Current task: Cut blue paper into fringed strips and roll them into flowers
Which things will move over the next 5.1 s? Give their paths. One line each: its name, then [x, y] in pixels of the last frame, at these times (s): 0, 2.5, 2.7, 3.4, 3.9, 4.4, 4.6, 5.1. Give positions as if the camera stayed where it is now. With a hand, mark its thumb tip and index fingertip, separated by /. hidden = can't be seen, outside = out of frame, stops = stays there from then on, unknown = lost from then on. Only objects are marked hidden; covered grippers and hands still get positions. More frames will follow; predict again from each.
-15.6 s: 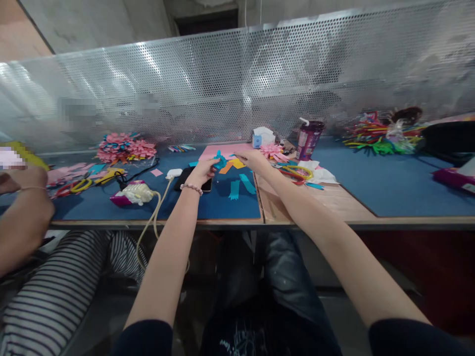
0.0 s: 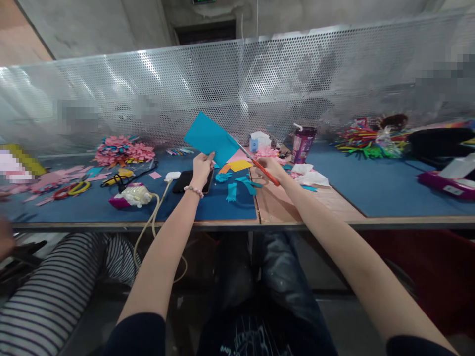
blue paper sheet: [211, 138] [207, 137] [203, 137] [207, 141] [223, 141] [236, 146] [239, 146] [234, 143]
red and yellow handled scissors: [257, 163] hidden [266, 156] [267, 154] [270, 152] [276, 158] [277, 158] [283, 162]
left hand: [215, 152]/[211, 161] [214, 151]/[208, 157] [212, 150]/[205, 157] [215, 152]/[209, 158] [229, 147]/[221, 157] [241, 152]/[240, 156] [244, 155]/[242, 166] [239, 154]/[232, 168]

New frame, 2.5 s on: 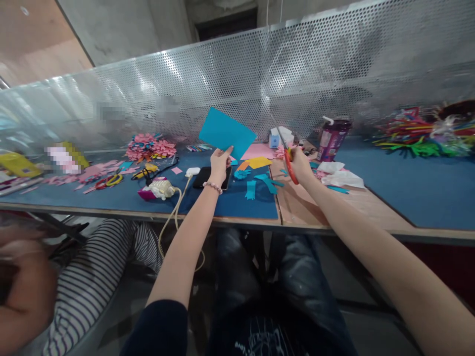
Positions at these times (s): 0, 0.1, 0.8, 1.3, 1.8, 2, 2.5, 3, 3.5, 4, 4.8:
blue paper sheet: [227, 133] [224, 133] [228, 137] [243, 137] [257, 142] [261, 142] [255, 139] stops
red and yellow handled scissors: hidden [289, 153] [291, 150] [295, 148] [300, 155] [302, 155] [309, 160] [309, 162] stops
left hand: [234, 147]/[228, 153] [232, 146]/[224, 153] [235, 147]/[229, 154] [250, 143]/[241, 153] [262, 148]/[260, 152] [265, 151]/[263, 163] [260, 150]/[253, 165] stops

